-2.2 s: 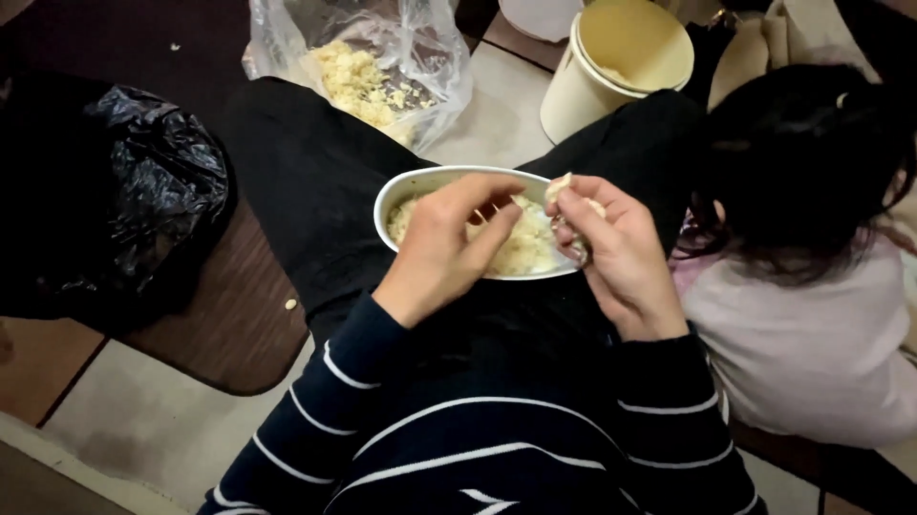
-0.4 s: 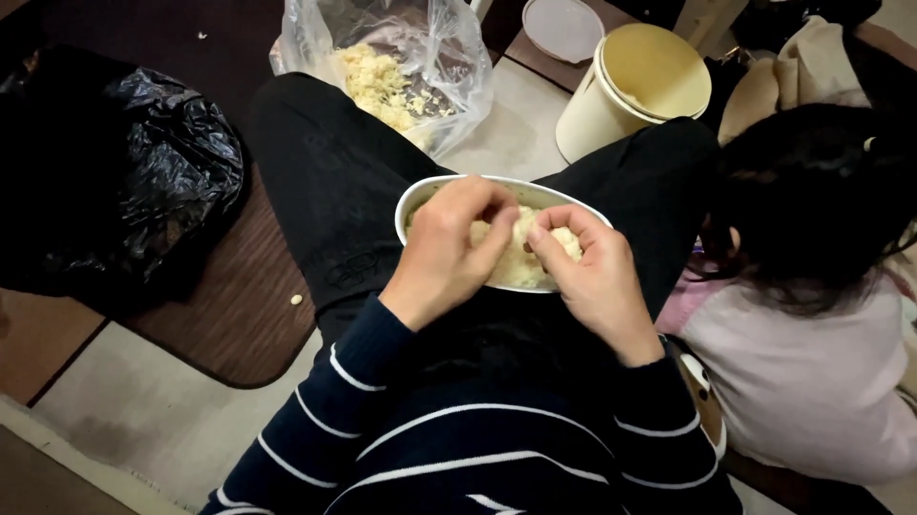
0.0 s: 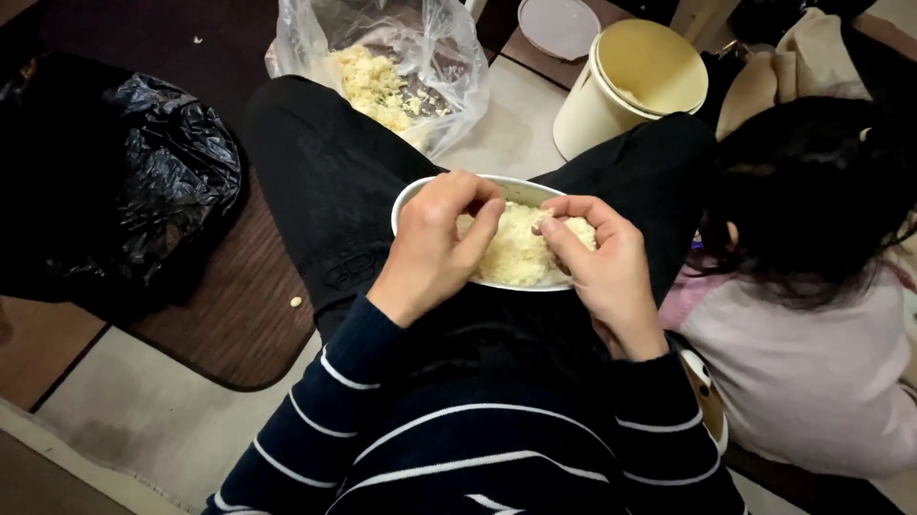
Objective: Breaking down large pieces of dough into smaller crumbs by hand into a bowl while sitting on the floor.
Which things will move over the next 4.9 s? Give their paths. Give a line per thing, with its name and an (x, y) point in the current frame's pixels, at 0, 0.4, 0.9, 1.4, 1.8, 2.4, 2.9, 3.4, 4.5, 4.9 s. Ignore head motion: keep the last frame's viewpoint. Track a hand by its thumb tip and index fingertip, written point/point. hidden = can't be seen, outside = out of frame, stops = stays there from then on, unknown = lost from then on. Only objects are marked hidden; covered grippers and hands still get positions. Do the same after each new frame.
small lump of pale dough: (576, 232) (558, 235) (578, 231) (560, 234) (564, 237) (582, 232) (567, 225) (571, 226) (573, 227) (561, 231)
left hand: (500, 203)/(498, 204) (517, 218)/(514, 218) (492, 205)/(495, 200) (517, 218)/(513, 219) (515, 225)/(510, 218) (499, 201)/(494, 205) (525, 228)/(522, 222) (518, 225)/(515, 213) (499, 208)/(488, 215) (509, 216)/(505, 217)
right hand: (543, 226)/(545, 213) (524, 226)/(524, 218) (548, 219)/(546, 218) (529, 231)/(529, 227) (535, 234)/(533, 228) (555, 226)/(553, 219) (542, 222)/(544, 195) (543, 224)/(545, 193) (538, 227)/(541, 196) (526, 231)/(528, 203)

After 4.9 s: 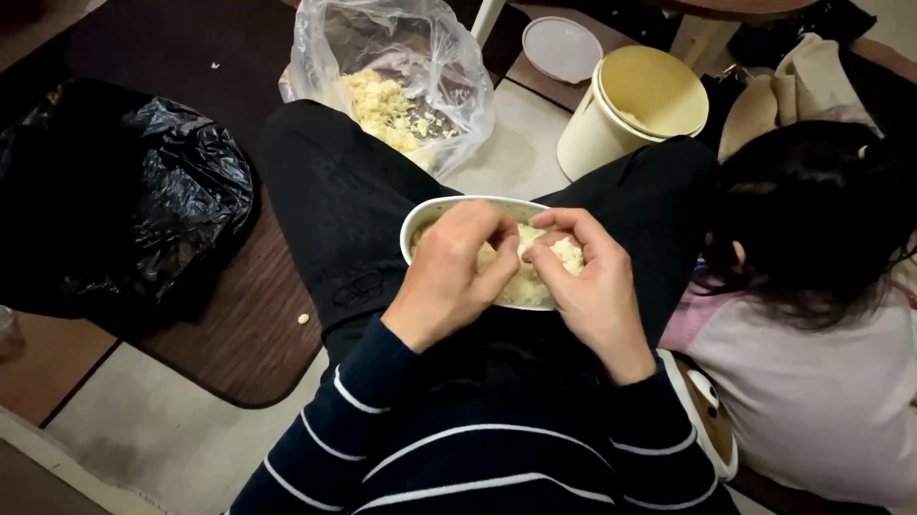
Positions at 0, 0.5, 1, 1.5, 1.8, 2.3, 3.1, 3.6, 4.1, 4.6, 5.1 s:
small lump of pale dough: (566, 255) (563, 257) (558, 256) (567, 257) (558, 259) (573, 255) (575, 251) (551, 242) (557, 238) (567, 243) (566, 245)
left hand: (515, 241)/(511, 241) (519, 245)/(516, 244) (511, 233)/(509, 238) (492, 220)/(489, 222) (515, 239)/(513, 240) (505, 231)/(495, 237) (495, 222)/(491, 225) (532, 255)/(531, 246) (513, 231)/(523, 223) (504, 227)/(515, 209) (499, 225)/(493, 234)
right hand: (531, 254)/(533, 227) (529, 256)/(535, 225) (523, 251)/(522, 243) (537, 253)/(536, 244) (523, 253)/(523, 247) (539, 246)/(535, 240) (541, 254)/(546, 234) (540, 252)/(540, 204) (552, 234)/(541, 216) (539, 234)/(533, 232) (537, 243)/(540, 213)

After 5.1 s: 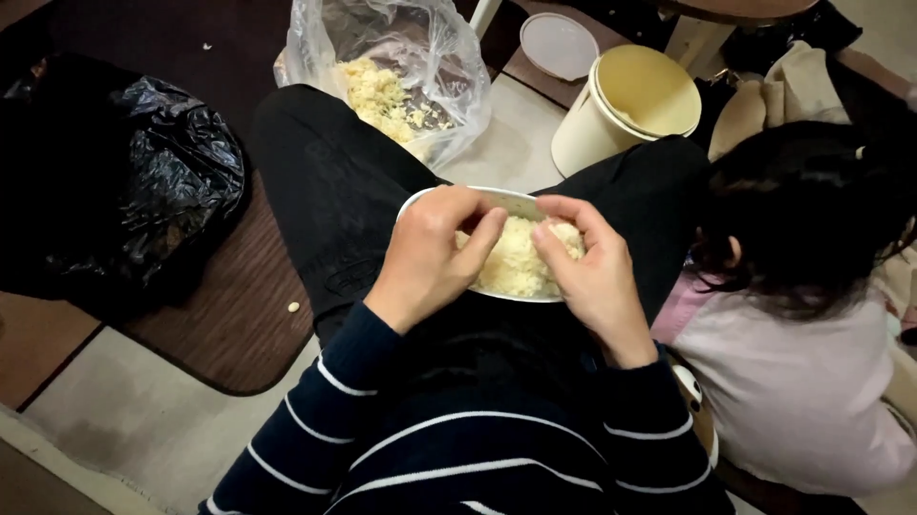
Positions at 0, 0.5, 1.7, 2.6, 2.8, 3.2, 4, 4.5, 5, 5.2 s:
small lump of pale dough: (563, 237) (542, 238) (561, 250) (554, 249) (563, 245) (551, 248) (560, 235) (546, 236) (557, 233) (570, 232)
left hand: (498, 215)/(492, 224) (514, 230)/(511, 230) (497, 223)/(496, 227) (513, 236)/(510, 234) (497, 219)/(492, 221) (504, 219)/(490, 225) (506, 223)/(514, 216) (514, 243)/(519, 233) (514, 245)/(512, 243) (501, 226)/(502, 226)
right hand: (534, 235)/(538, 205) (531, 239)/(522, 213) (537, 241)/(530, 234) (524, 242)/(521, 237) (536, 242)/(535, 237) (570, 212)/(545, 223) (546, 230)/(540, 209) (532, 241)/(534, 213) (545, 232)/(548, 209) (557, 229)/(555, 210)

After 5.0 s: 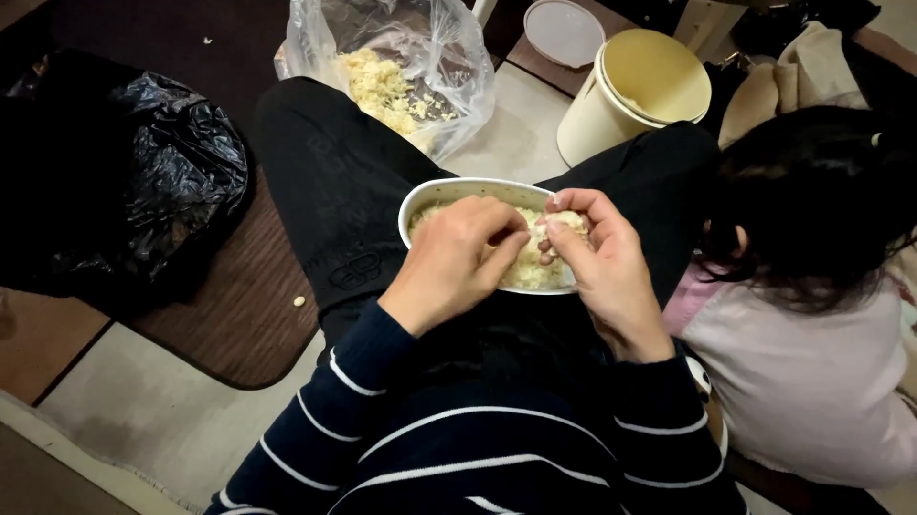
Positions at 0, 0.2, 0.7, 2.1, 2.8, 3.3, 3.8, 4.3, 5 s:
small lump of pale dough: (563, 226) (577, 225) (575, 235) (566, 239) (572, 233) (562, 234) (569, 237) (586, 232) (564, 240)
left hand: (518, 239)/(516, 237) (505, 220)/(506, 220) (490, 209)/(484, 216) (501, 203)/(501, 202) (482, 197)/(482, 194) (528, 231)/(529, 224) (515, 220)/(520, 224) (478, 216)/(480, 210) (512, 229)/(519, 218)
right hand: (551, 225)/(554, 201) (562, 222)/(560, 202) (549, 222)/(536, 223) (542, 231)/(535, 226) (554, 227)/(543, 226) (549, 222)/(535, 225) (548, 228)/(541, 224) (564, 218)/(553, 209) (529, 236)/(527, 218)

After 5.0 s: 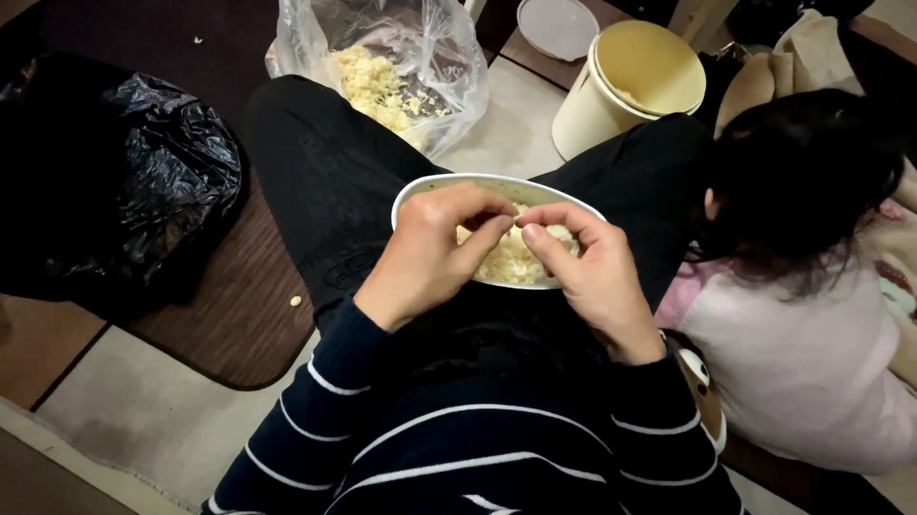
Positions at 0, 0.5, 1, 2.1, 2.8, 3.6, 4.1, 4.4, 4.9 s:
small lump of pale dough: (557, 235) (561, 234) (553, 235) (555, 229) (582, 223) (558, 222) (607, 348) (619, 376) (614, 266)
left hand: (504, 225)/(511, 214) (515, 232)/(516, 225) (516, 233)/(520, 227) (521, 224)/(516, 227) (479, 187)/(482, 196) (501, 220)/(510, 192) (585, 349)/(601, 331) (596, 371)/(611, 358) (574, 243)/(580, 234)
right hand: (522, 232)/(520, 214) (527, 230)/(528, 224) (526, 231)/(527, 238) (528, 223)/(527, 230) (560, 218)/(559, 219) (578, 207)/(553, 172) (601, 349)/(595, 330) (621, 369)/(615, 355) (612, 257)/(601, 245)

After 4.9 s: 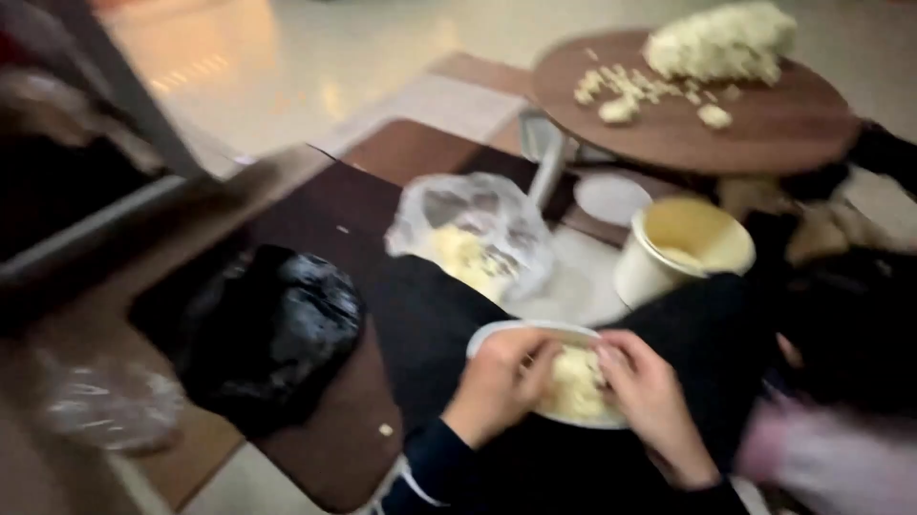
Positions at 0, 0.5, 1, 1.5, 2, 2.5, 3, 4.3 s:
small lump of pale dough: (608, 366) (539, 322) (551, 315) (555, 322) (555, 323) (551, 326) stops
left hand: (551, 356)/(556, 347) (510, 318)/(501, 317) (504, 314)/(503, 312) (500, 312)/(502, 311) (491, 313)/(503, 285) (502, 319)/(505, 316) (493, 316)/(489, 325) (497, 321)/(499, 310)
right hand: (604, 358)/(593, 347) (550, 311)/(529, 296) (542, 318)/(536, 292) (522, 326)/(519, 302) (530, 321)/(522, 313) (531, 316)/(520, 316) (537, 316)/(524, 299) (524, 318)/(522, 303)

